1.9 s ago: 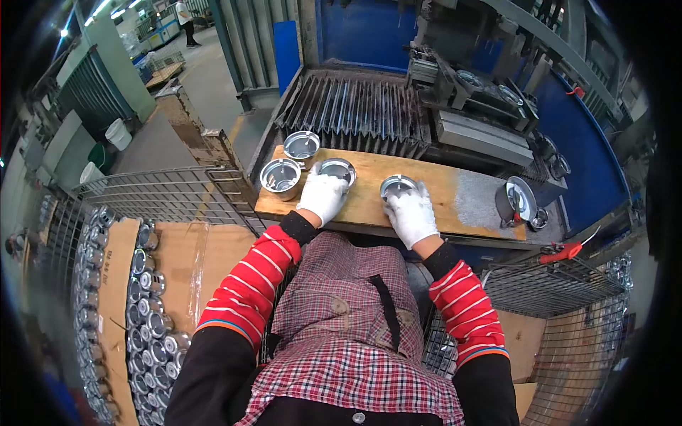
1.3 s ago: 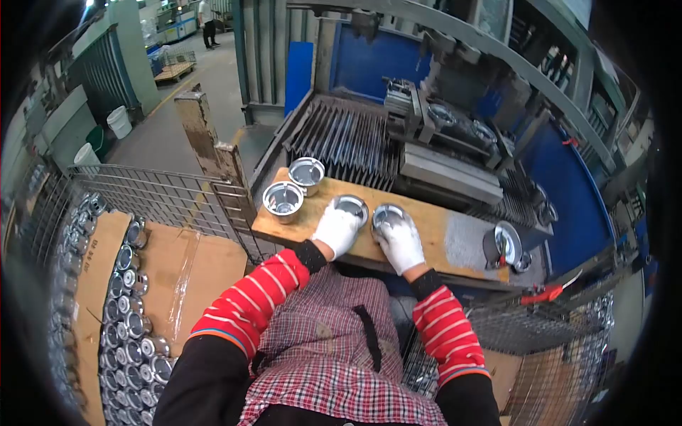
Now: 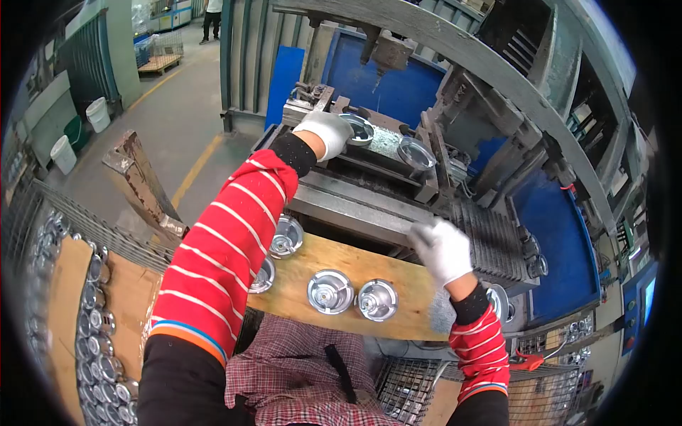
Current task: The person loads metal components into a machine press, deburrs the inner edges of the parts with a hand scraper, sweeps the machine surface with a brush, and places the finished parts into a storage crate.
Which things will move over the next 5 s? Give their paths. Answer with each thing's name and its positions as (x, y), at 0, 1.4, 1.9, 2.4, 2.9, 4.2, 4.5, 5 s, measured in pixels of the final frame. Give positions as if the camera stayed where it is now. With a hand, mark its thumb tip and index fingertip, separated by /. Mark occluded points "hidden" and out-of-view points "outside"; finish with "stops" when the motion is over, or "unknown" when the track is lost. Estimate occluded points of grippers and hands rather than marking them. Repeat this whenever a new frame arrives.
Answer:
shiny metal cup: (329, 292) (329, 292) (329, 291) (353, 111) (354, 130) stops
shiny metal cup: (376, 300) (376, 300) (377, 297) (425, 148) (411, 151) (416, 154) stops
shiny metal cup: (355, 130) (436, 315) (437, 312) (437, 312) (437, 312) (438, 318) (412, 319) (384, 319)
shiny metal cup: (416, 154) (464, 297) (456, 295) stops
red air gun with thin metal nozzle: (525, 363) (525, 363) (525, 363) (525, 363) (525, 363) (532, 362) (548, 369) (443, 357)
left hand: (339, 143)/(339, 139) (433, 331)/(431, 326) (320, 317)/(319, 308) (343, 131)/(342, 127) (345, 144)/(341, 141) (421, 340)/(425, 314) (415, 341)/(416, 324) (390, 338)/(392, 299)
right hand: (416, 232)/(419, 228) (472, 306)/(472, 304) (375, 319)/(381, 312) (435, 168)/(434, 161) (419, 166)/(418, 160) (524, 359)/(532, 360) (541, 369)/(541, 358) (440, 371)/(438, 358)

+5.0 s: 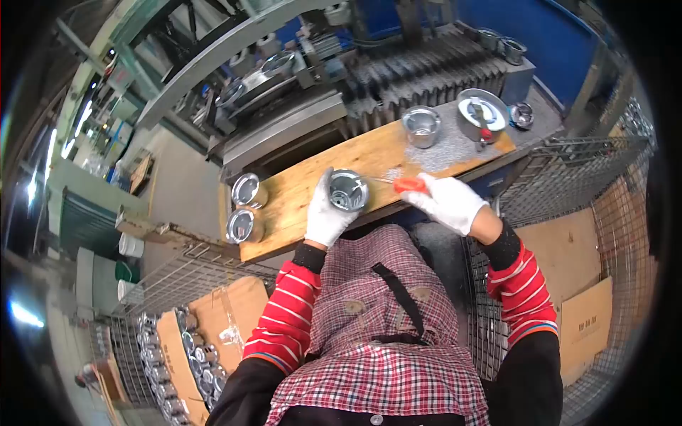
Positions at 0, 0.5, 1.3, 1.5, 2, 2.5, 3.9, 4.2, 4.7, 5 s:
shiny metal cup: (347, 191) (345, 193) (345, 197) (345, 197) (320, 195) (313, 195) stops
shiny metal cup: (421, 126) (421, 126) (421, 126) (421, 126) (421, 126) (421, 127) (372, 174) (371, 176) (368, 177) (364, 176)
red air gun with thin metal nozzle: (410, 186) (387, 186) (399, 209) (394, 205) (400, 194) (511, 188) (419, 172) (405, 168) (412, 181) (478, 148)
left hand: (364, 204)/(332, 169) (355, 207)/(324, 171) (354, 211)/(329, 180) (353, 209)/(328, 180) (340, 210)/(300, 185) (421, 145)/(404, 126) (389, 190)/(348, 156) (389, 192)/(349, 158) (385, 190)/(347, 158) (383, 190)/(342, 161)
right hand: (405, 201)/(418, 192) (379, 196)/(399, 188) (390, 220)/(407, 211) (385, 218)/(404, 204) (388, 210)/(398, 198) (503, 190)/(501, 176) (417, 186)/(430, 172) (402, 178)/(417, 168) (408, 191)/(424, 179) (474, 156)/(479, 149)

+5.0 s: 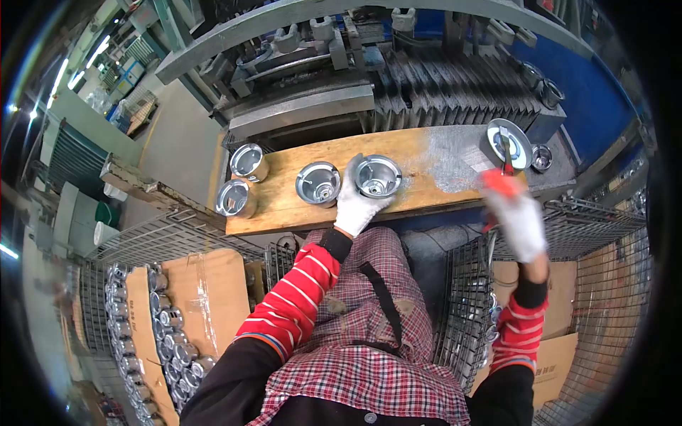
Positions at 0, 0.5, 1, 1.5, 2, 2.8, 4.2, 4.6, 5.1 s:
red air gun with thin metal nozzle: (501, 184) (592, 197) (581, 205) stops
small red-handled brush: (506, 152) (506, 152) (522, 169) (395, 14) outside (449, 23) (237, 38) (223, 57) (512, 159)
left hand: (393, 198)/(358, 157) (396, 188)/(355, 154) (363, 233)/(358, 211) (365, 227)/(365, 216) (364, 228)/(362, 217) (368, 233)/(363, 222) (357, 244)/(350, 232) (357, 240)/(351, 231) (365, 237)/(360, 231)
right hand: (500, 196)/(504, 188) (567, 191)/(580, 188) (514, 185)/(520, 171) (411, 25)/(412, 17) outside (456, 24)/(457, 20) (248, 44)/(250, 38) (231, 79)/(234, 79) (511, 171)/(518, 161)

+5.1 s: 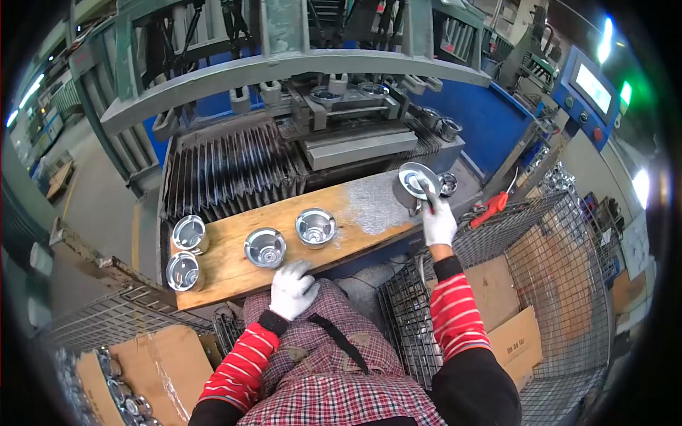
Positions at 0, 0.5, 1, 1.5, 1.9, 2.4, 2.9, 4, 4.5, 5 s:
shiny metal cup: (265, 248) (265, 248) (308, 244) (440, 330) hidden hidden hidden hidden hidden hidden
shiny metal cup: (315, 227) (315, 227) (334, 250) (450, 336) hidden hidden hidden hidden hidden hidden
shiny metal cup: hidden hidden hidden hidden hidden hidden hidden (211, 276) (233, 259) (223, 252)
left hand: (317, 286)/(312, 282) (319, 289)/(313, 284) (309, 322)/(308, 319) (298, 318)/(297, 315) (277, 327)/(273, 322) (211, 362)/(204, 359) (158, 375)/(148, 376) (233, 287)/(240, 262) (241, 289)/(233, 264) (238, 261)/(239, 258)
right hand: (426, 202)/(430, 193) (336, 230)/(333, 204) (328, 260)/(329, 255) (450, 331)/(449, 331) (437, 323)/(439, 317) (447, 295)/(450, 291) (250, 283)/(249, 269) (265, 266)/(265, 249) (294, 249)/(304, 220) (270, 269)/(266, 245)

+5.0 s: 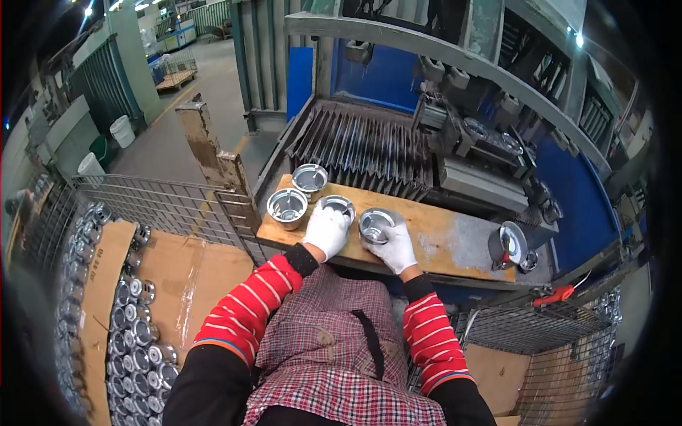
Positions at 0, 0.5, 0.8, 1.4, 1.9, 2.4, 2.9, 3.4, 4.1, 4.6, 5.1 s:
shiny metal cup: (475, 128) (475, 128) (475, 128) (475, 128) (398, 103) (364, 96) (361, 94) (357, 93) (419, 170) (440, 225) (441, 231)
shiny metal cup: (510, 143) (510, 143) (510, 143) (510, 143) (510, 143) (510, 143) (416, 109) (442, 150) (465, 229) (475, 230) (475, 237)
left hand: (345, 225)/(346, 223) (345, 262)/(342, 254) (340, 259)/(339, 253) (349, 227)/(348, 219) (387, 107)/(386, 107) (351, 102)/(354, 101) (348, 102)/(349, 100) (351, 101)/(351, 98) (414, 170)/(412, 164) (441, 241)/(439, 238) (325, 230)/(324, 229)
right hand: (366, 247)/(375, 225) (411, 245)/(417, 240) (406, 249)/(410, 248) (421, 238)/(422, 233) (437, 227)/(438, 222) (428, 113)/(427, 108) (415, 114)/(418, 115) (450, 170)/(448, 158) (478, 236)/(471, 235) (473, 242)/(475, 238) (379, 244)/(381, 235)

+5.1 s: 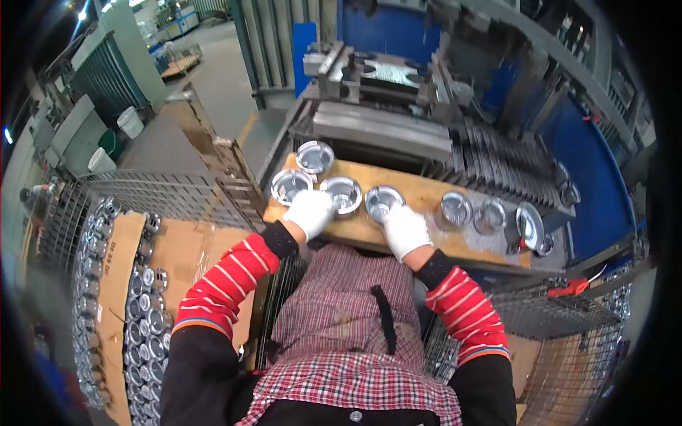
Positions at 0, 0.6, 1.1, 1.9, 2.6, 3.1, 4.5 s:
shiny metal cup: (340, 196) (360, 66) (363, 67) hidden hidden hidden hidden
shiny metal cup: (385, 203) (419, 77) (416, 78) hidden hidden hidden hidden
left hand: (331, 212)/(329, 210) (350, 74)/(354, 71) (352, 74)/(358, 73) (375, 236)/(377, 230) (236, 366)/(233, 360) (218, 371)/(186, 368) (226, 374)/(210, 378)
right hand: (387, 227)/(389, 216) (426, 85)/(425, 83) (422, 85)/(423, 82) (374, 246)/(379, 238) (382, 240)/(386, 225) (378, 241)/(383, 226) (376, 241)/(381, 227)

